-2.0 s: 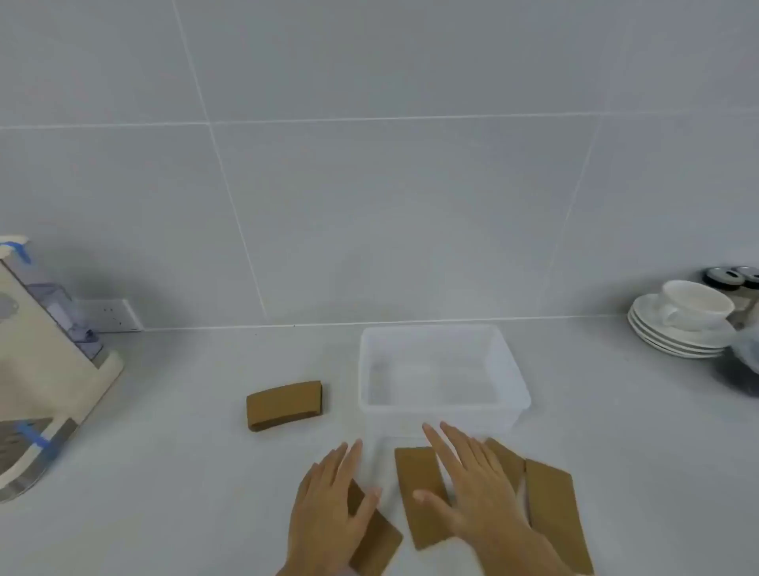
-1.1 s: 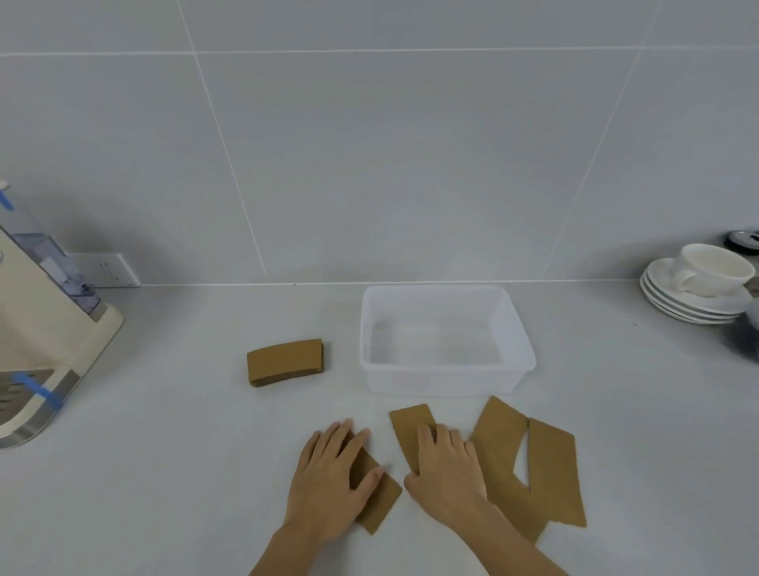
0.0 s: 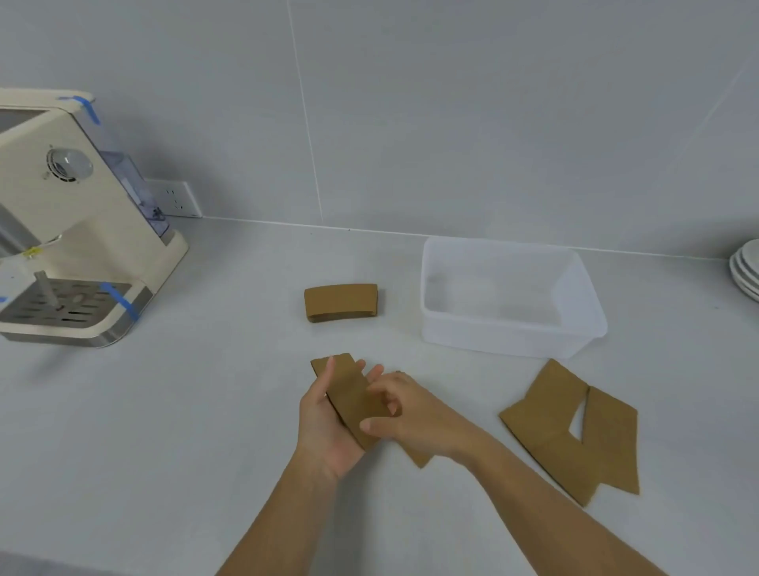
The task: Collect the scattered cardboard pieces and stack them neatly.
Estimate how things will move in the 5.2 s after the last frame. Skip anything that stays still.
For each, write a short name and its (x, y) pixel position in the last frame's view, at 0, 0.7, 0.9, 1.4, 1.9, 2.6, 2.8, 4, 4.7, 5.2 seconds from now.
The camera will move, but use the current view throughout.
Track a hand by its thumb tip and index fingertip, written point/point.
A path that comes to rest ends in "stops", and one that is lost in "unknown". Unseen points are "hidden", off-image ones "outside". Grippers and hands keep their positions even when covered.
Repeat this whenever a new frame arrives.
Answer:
brown cardboard sleeve: (351, 399) (332, 403) (341, 404) (394, 386) hidden hidden hidden hidden hidden hidden
brown cardboard sleeve: (412, 448) (401, 408) (408, 403) (422, 386) (465, 421) (461, 421) (456, 420) hidden hidden hidden
brown cardboard sleeve: (551, 453) (551, 453) (551, 453) (551, 453) (551, 453) (529, 430) (527, 420) (472, 431) (482, 438) (494, 425)
brown cardboard sleeve: (611, 439) (611, 439) (611, 439) (611, 439) (611, 439) (611, 439) (611, 439) (611, 439) (612, 431) (597, 380)
left hand: (341, 356)/(374, 363) (319, 363)/(349, 364) (330, 362)/(358, 364) (411, 360)/(445, 369) (476, 379)/(487, 391) (466, 377)/(483, 388) (461, 372)/(479, 388) (483, 389)/(497, 400) (493, 393)/(508, 408) (497, 377)/(518, 393)
right hand: (358, 420)/(356, 397) (397, 441)/(418, 417) (407, 417)/(421, 395) (416, 404)/(431, 372) (479, 435)/(472, 408) (525, 446)/(541, 421) (520, 428)/(536, 417) (554, 402)/(569, 389) (596, 456)/(634, 437) (582, 414)/(596, 377)

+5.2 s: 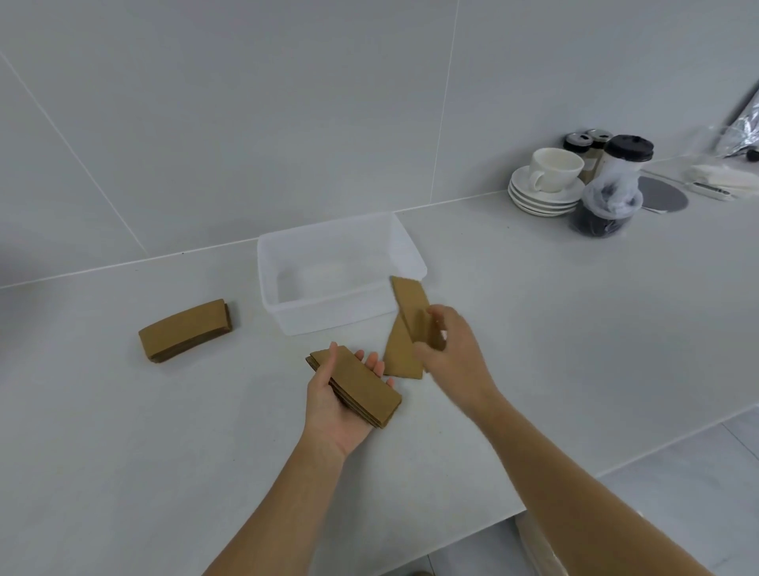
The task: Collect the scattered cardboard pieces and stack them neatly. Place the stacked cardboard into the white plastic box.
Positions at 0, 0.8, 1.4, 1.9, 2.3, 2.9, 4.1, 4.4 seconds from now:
brown cardboard sleeve: (416, 312) (327, 394) (314, 399) (299, 399) hidden hidden hidden hidden
brown cardboard sleeve: (402, 352) (407, 335) (408, 344) (315, 355) (282, 402) (303, 422) (341, 327) (340, 333)
left hand: (341, 342)/(372, 349) (327, 356)/(334, 359) (306, 360)/(321, 362) (289, 358)/(327, 350) (267, 377)/(302, 366) (320, 405)/(325, 383) (321, 354)/(308, 332) (305, 354)/(298, 336)
right hand: (412, 344)/(419, 310) (378, 351)/(394, 345) (400, 373)/(416, 353) (324, 395)/(324, 344) (302, 435)/(285, 391) (321, 367)/(310, 360) (373, 299)/(371, 296) (374, 315)/(372, 313)

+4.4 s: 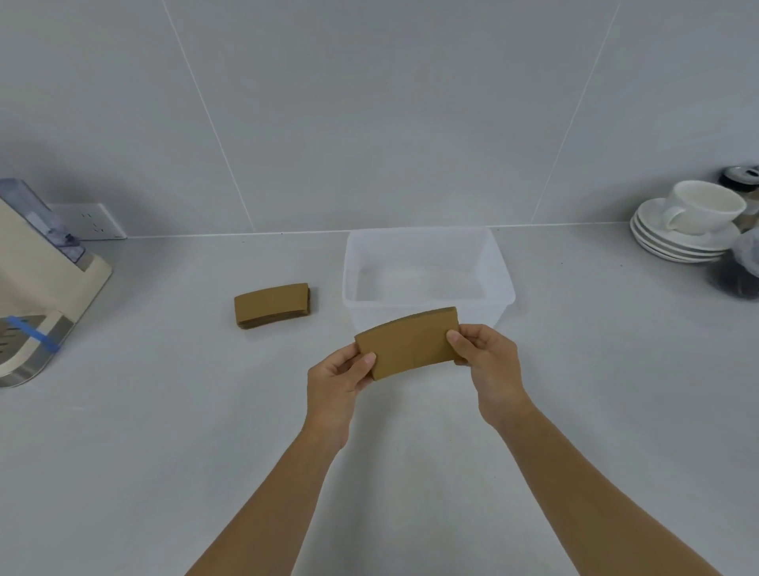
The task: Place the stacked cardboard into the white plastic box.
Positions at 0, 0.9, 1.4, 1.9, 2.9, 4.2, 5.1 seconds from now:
brown cardboard sleeve: (409, 343) (377, 357) (284, 318) (253, 275) (273, 296) hidden hidden
left hand: (372, 356)/(369, 337) (338, 369)/(336, 353) (245, 329)/(238, 313) (215, 280)/(215, 274) (251, 290)/(242, 309) (237, 283)/(245, 285) (232, 285)/(246, 283)
right hand: (448, 334)/(446, 331) (414, 344)/(414, 347) (321, 307)/(320, 305) (286, 262)/(291, 259) (289, 282)/(310, 296) (267, 297)/(287, 279) (295, 281)/(285, 275)

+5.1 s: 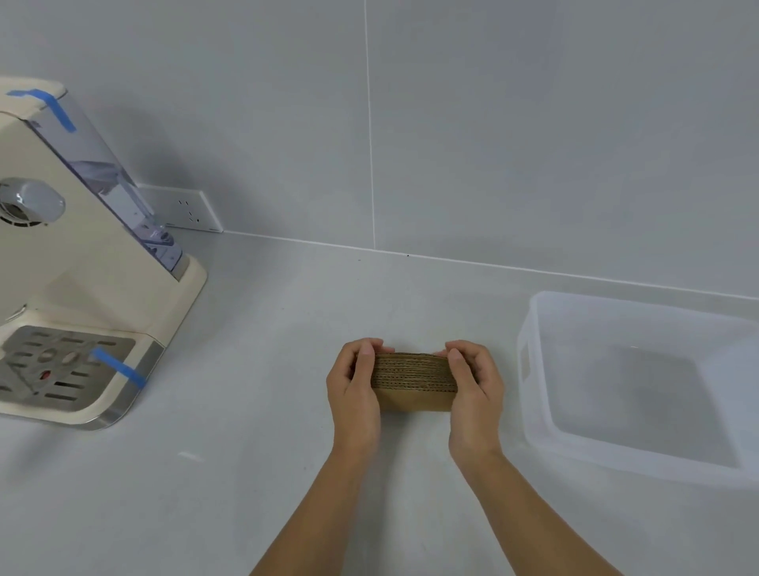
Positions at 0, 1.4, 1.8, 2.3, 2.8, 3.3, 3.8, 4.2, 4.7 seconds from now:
stack of brown cardboard sleeves: (413, 381) (405, 391) (411, 388) (406, 384) (469, 337) (677, 348) (650, 365) (623, 365) (612, 353)
left hand: (365, 347)/(386, 348) (383, 406)/(379, 370) (378, 408)/(375, 369) (367, 402)/(364, 367) (413, 352)/(407, 310) (604, 346)/(601, 308) (608, 354)/(570, 337) (588, 358)/(569, 357) (576, 344)/(561, 345)
right hand: (449, 353)/(442, 348) (443, 357)/(432, 367) (450, 416)/(448, 368) (444, 407)/(449, 364) (520, 362)/(541, 311) (730, 378)/outside (709, 387)/(691, 364) (678, 377)/(668, 375) (665, 369)/(654, 374)

